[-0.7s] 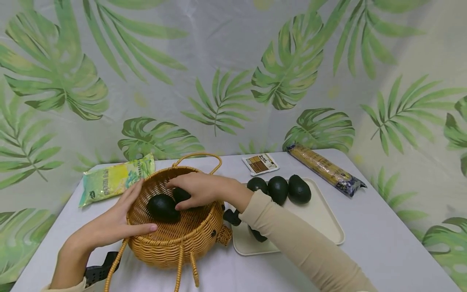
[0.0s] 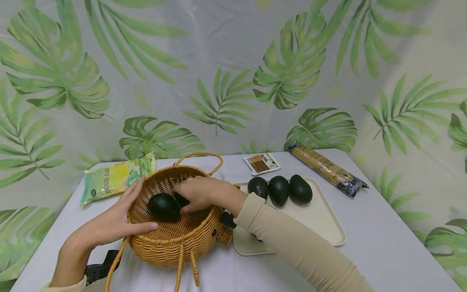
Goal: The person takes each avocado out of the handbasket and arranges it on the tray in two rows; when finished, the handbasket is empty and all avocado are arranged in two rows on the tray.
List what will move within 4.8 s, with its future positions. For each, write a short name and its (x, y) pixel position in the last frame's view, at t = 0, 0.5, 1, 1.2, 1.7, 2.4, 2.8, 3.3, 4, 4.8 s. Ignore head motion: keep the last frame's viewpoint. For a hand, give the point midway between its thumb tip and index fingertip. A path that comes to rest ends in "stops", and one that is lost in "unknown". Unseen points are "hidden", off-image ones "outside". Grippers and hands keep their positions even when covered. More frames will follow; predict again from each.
dark green avocado: (185, 200) (186, 204) (188, 208) (188, 212) (185, 217) (181, 219) (180, 218) (175, 214) (170, 208) (180, 205)
right hand: (180, 202) (186, 201) (192, 207) (190, 210) (189, 218) (187, 220) (184, 217) (178, 212) (172, 204) (182, 201)

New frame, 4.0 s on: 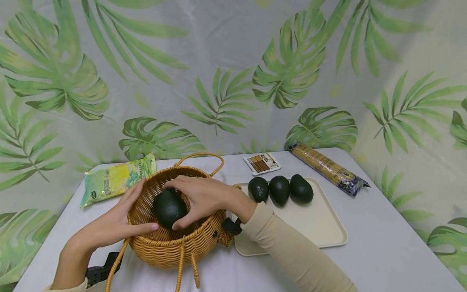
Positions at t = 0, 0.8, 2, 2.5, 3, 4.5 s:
dark green avocado: (170, 209) (180, 206) (208, 205) (225, 206) (245, 204) (281, 204)
right hand: (172, 205) (182, 202) (210, 201) (227, 202) (248, 201) (282, 201)

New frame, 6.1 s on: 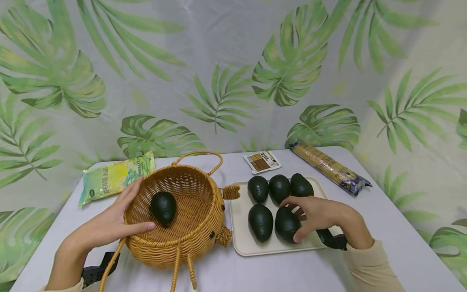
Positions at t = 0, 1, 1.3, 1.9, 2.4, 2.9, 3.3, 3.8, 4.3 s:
right hand: (289, 222) (290, 217) (290, 211) (276, 194) (259, 180) (238, 173) (219, 172) (199, 169) (180, 174)

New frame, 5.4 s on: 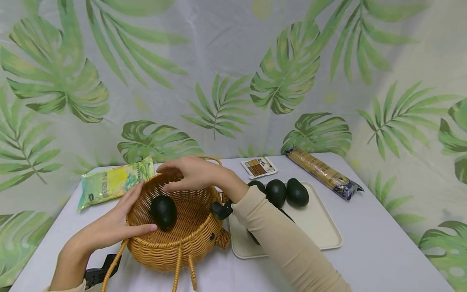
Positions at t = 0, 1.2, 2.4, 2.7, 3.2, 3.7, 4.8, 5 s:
dark green avocado: (163, 213) (163, 212) (167, 214) (168, 214) (169, 214) (164, 210) (164, 202) (165, 204)
right hand: (164, 180) (159, 204) (167, 214) (168, 213) (169, 213) (165, 208) (165, 203) (166, 204)

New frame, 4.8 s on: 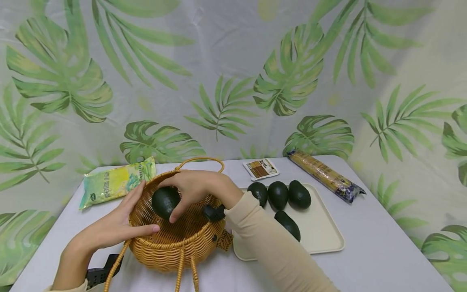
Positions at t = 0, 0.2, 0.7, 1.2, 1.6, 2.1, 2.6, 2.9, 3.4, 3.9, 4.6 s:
dark green avocado: (166, 203) (168, 205) (174, 205) (180, 202) (191, 200) (203, 204) (223, 208) (234, 212) (253, 210) (278, 208) (298, 212)
right hand: (167, 203) (169, 205) (175, 204) (183, 203) (194, 200) (208, 205) (229, 209) (240, 212) (258, 210) (282, 208) (301, 211)

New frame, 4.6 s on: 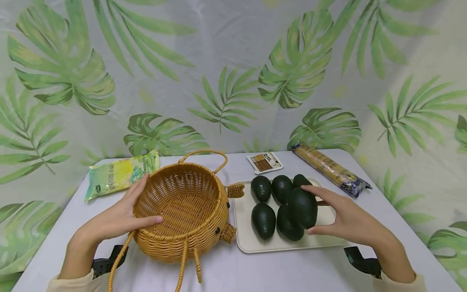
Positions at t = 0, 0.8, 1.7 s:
dark green avocado: (302, 208) (314, 216) hidden
right hand: (305, 207) (316, 215) unknown

